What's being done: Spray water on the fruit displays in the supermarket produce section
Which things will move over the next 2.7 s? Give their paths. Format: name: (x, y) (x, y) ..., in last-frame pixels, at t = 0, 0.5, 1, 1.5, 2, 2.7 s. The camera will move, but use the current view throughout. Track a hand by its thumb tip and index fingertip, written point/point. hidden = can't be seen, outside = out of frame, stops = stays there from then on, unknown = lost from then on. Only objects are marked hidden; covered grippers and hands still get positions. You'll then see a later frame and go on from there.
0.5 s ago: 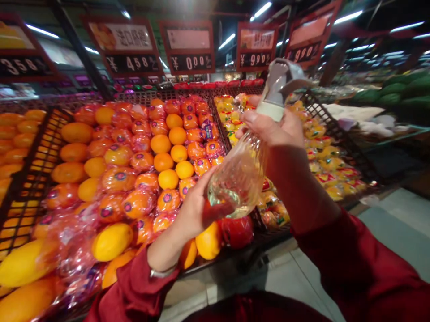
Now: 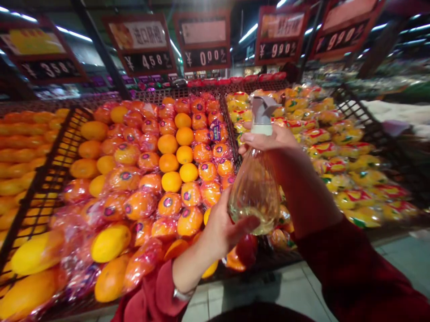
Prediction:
clear plastic spray bottle: (256, 179) (292, 176) (348, 204) (336, 233) (353, 219) (362, 173)
left hand: (261, 217)/(248, 184) (305, 211)/(276, 183) (378, 244)/(332, 202) unknown
right hand: (242, 135)/(247, 134) (280, 131)/(279, 134) (328, 156)/(319, 154) (313, 183)/(307, 183) (356, 164)/(346, 166) (353, 138)/(349, 138)

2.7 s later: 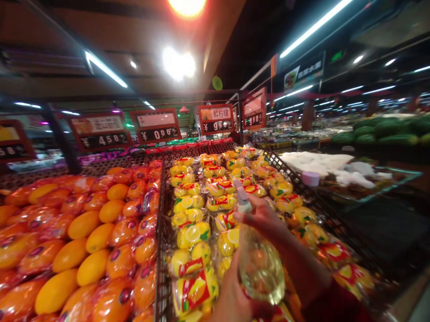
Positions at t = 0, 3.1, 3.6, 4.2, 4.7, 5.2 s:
clear plastic spray bottle: (257, 255) (242, 247) (245, 248) (252, 254) (260, 259) (257, 259)
right hand: (234, 215)/(239, 211) (227, 209)/(230, 209) (227, 216)/(229, 211) (231, 213)/(233, 213) (243, 213)/(243, 209) (246, 213)/(248, 211)

